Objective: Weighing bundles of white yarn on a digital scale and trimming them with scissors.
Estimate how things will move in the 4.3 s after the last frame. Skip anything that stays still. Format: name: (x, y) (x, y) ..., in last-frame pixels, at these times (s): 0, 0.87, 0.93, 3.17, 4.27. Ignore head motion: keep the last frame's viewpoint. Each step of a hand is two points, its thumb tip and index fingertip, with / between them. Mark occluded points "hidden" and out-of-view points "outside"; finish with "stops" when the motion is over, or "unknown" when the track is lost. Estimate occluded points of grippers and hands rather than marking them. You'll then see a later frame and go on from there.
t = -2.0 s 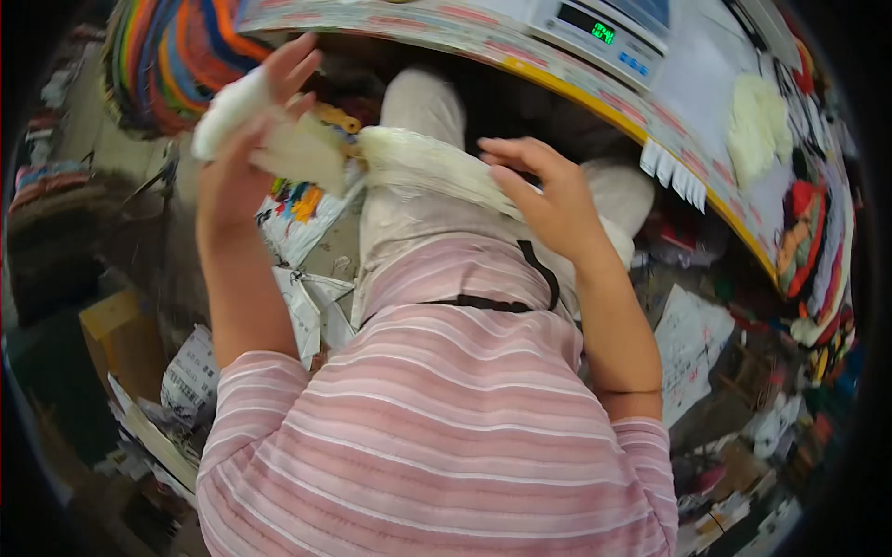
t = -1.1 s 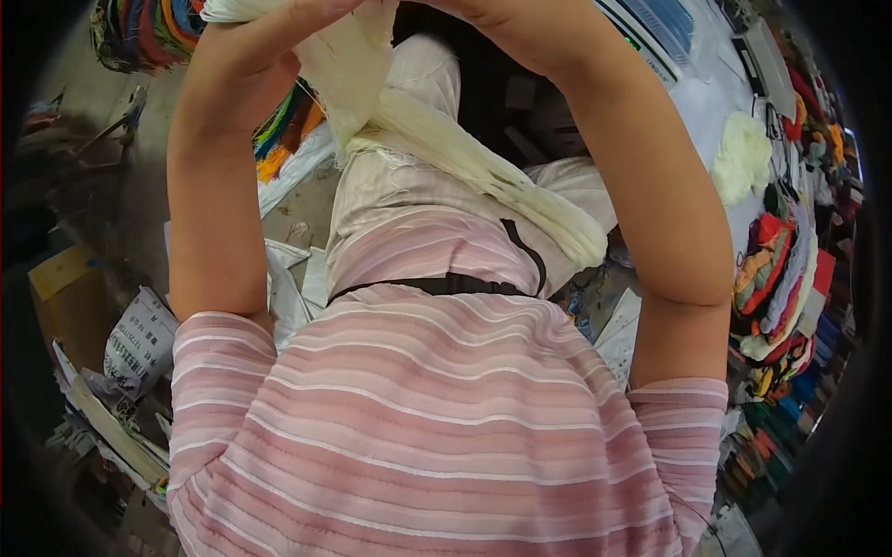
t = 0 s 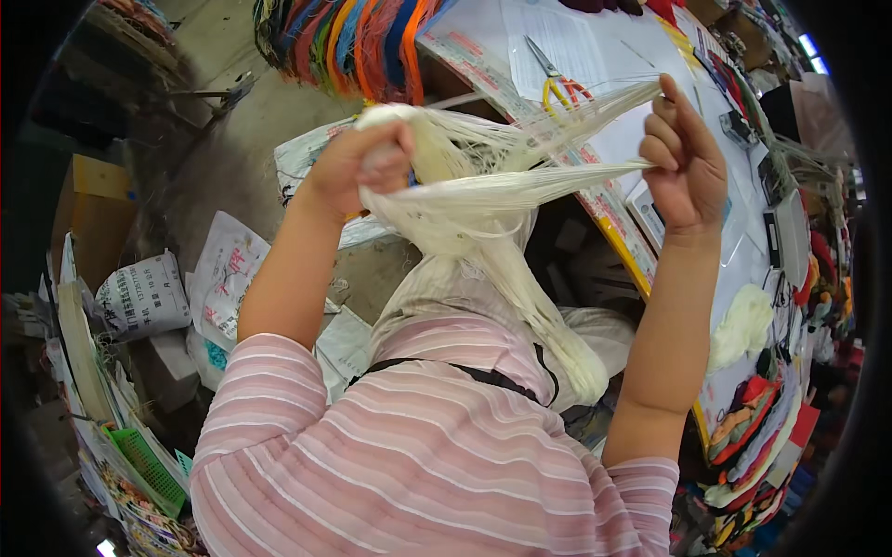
large white yarn hank: (404, 160) (433, 150) (431, 143) (329, 229) (386, 187)
small white yarn bundle: (578, 153) (539, 135) (544, 131) (774, 146) (697, 195)
left hand: (392, 120)/(409, 145) (463, 127)/(504, 113) (461, 127)/(499, 110) (268, 186)/(271, 199) (348, 113)/(369, 104)
right hand: (683, 105)/(655, 77) (490, 144)/(488, 148) (493, 141)/(490, 145) unknown

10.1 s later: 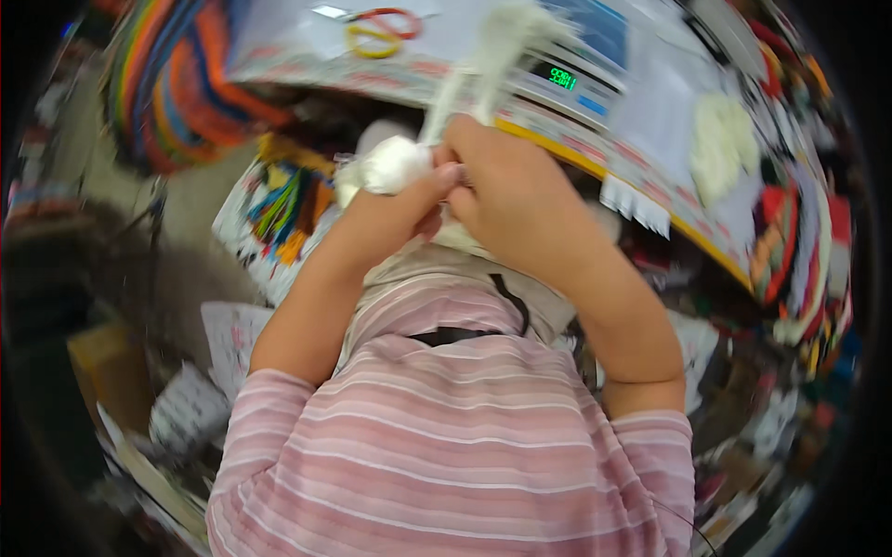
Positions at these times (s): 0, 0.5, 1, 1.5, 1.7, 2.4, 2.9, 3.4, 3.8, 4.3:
large white yarn hank: (390, 164) (452, 174) (448, 163) (428, 173) (422, 178) (449, 181) (446, 173) (238, 211) (247, 185) (249, 190)
small white yarn bundle: (481, 70) (492, 79) (491, 80) (486, 90) (486, 91) (490, 104) (490, 106) (521, 219) (471, 227) hidden
small white number label: (663, 220) (661, 225) (534, 183) (509, 215) (506, 221) (509, 213) (512, 214) hidden hidden hidden
left hand: (453, 170)/(456, 182) (522, 194)/(521, 192) (525, 173)/(530, 166) (509, 196)/(508, 193) (503, 200)/(503, 174) (503, 202)/(509, 206) (505, 203)/(498, 203) (180, 158)/(193, 134) (238, 156)/(242, 142) (250, 209)/(269, 115)
right hand: (456, 178)/(457, 164) (670, 231)/(661, 235) (547, 204)/(534, 202) (523, 201)/(528, 153) (516, 212)/(523, 175) (524, 226)/(524, 216) (527, 224)/(515, 217) (752, 318)/(742, 297) (657, 315)/(662, 299) (361, 191)/(351, 145)

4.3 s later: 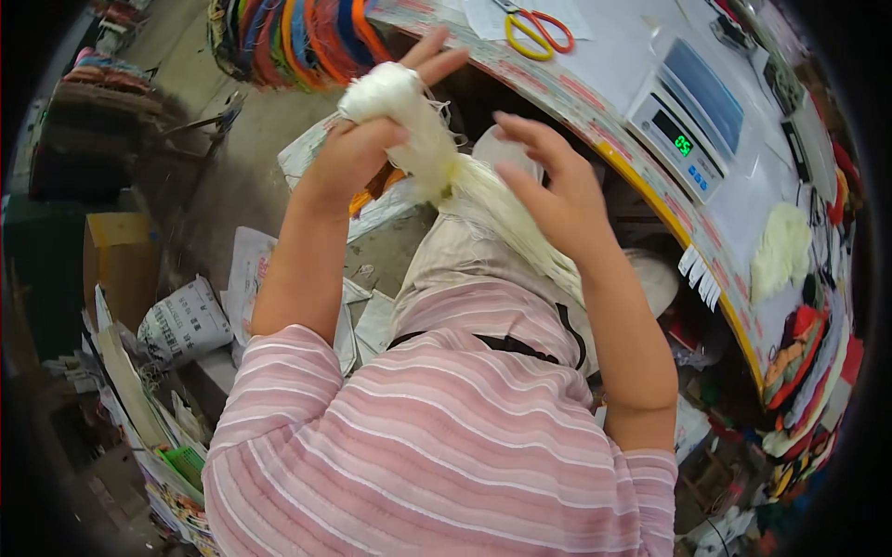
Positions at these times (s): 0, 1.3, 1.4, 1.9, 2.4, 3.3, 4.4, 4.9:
large white yarn hank: (404, 118) (387, 99) (391, 94) (356, 144) (335, 140) (357, 59) (310, 218) (263, 259)
small white yarn bundle: hidden hidden hidden (519, 51) (523, 38) (480, 46) (651, 92) (675, 92)
left hand: (398, 137)/(455, 58) (418, 125)/(417, 43) (409, 122)/(425, 47) (310, 148)/(309, 173) (261, 149)/(264, 161) (425, 55)/(433, 9) (194, 271)/(197, 275) (231, 260)/(231, 260)
right hand: (504, 170)/(507, 124) (444, 124)/(445, 85) (450, 122)/(452, 87) outside outside (462, 48)/(445, 68) unknown

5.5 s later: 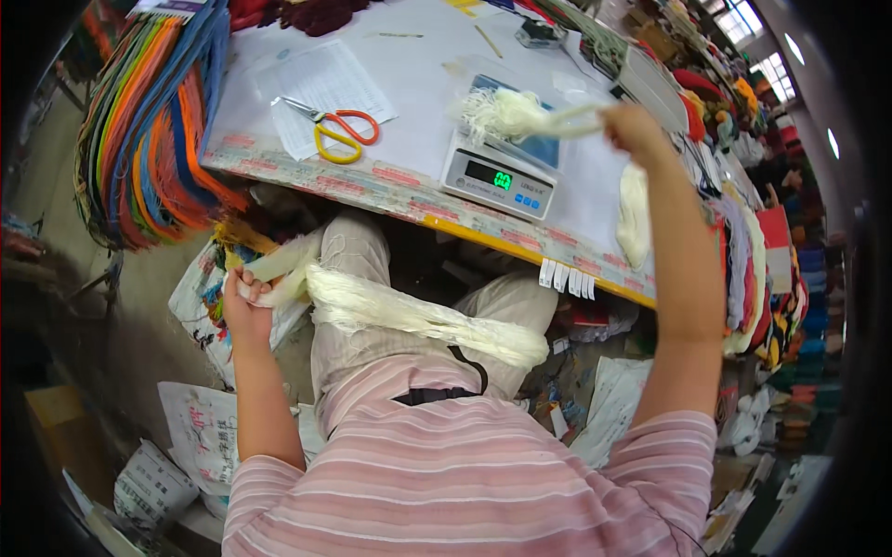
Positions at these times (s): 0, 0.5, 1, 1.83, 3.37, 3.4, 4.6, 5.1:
large white yarn hank: (283, 267) (256, 281) (260, 312) (433, 274) (448, 274) (448, 274) (457, 285) (210, 273)
small white yarn bundle: (519, 116) (520, 124) (520, 124) (486, 209) (473, 217) (474, 218) (478, 231) (447, 329)
small white number label: (590, 288) (590, 288) (590, 288) (590, 288) (482, 313) (485, 311) (493, 312) hidden
left hand: (233, 271)/(239, 270) (182, 257)/(186, 252) (188, 260)/(196, 253) (474, 293)/(481, 293) (496, 304)/(489, 298) (497, 304)/(489, 297) (492, 310)/(485, 321) (166, 230)/(175, 210)
right hand: (601, 109)/(601, 118) (602, 179)/(580, 185) (594, 170)/(570, 179) (501, 321)/(506, 303) (506, 305)/(505, 280) (503, 306)/(503, 285) (504, 332)/(500, 323) (643, 367)/(639, 358)

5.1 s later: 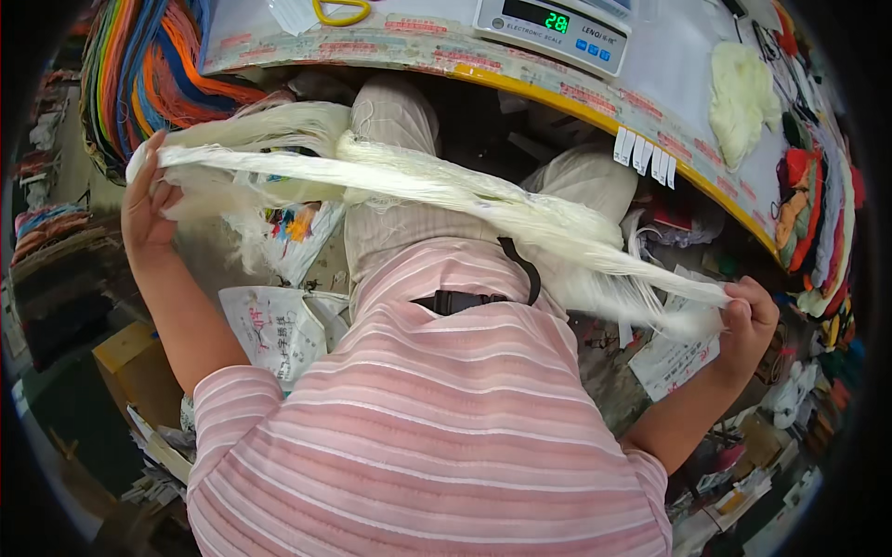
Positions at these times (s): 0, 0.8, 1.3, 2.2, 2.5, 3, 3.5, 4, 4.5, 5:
large white yarn hank: (209, 181) (201, 173) (201, 189) (212, 220) (248, 217) (248, 208) (254, 213) (249, 251) (316, 163) (355, 131)
small white yarn bundle: hidden hidden hidden (229, 139) outside outside outside (495, 2) (386, 105) (384, 120)
left hand: (152, 156)/(163, 133) (216, 200)/(205, 95) (206, 208)/(192, 118) (198, 221)/(217, 220) (192, 286)/(197, 295) (201, 271)/(214, 284) (191, 278)/(208, 282) (193, 296)/(202, 280) (325, 140)/(322, 128) (362, 130)/(362, 129)
right hand: (730, 302)/(726, 288) (260, 190)/(250, 138) (236, 187)/(241, 182) (224, 38)/(229, 65) unknown

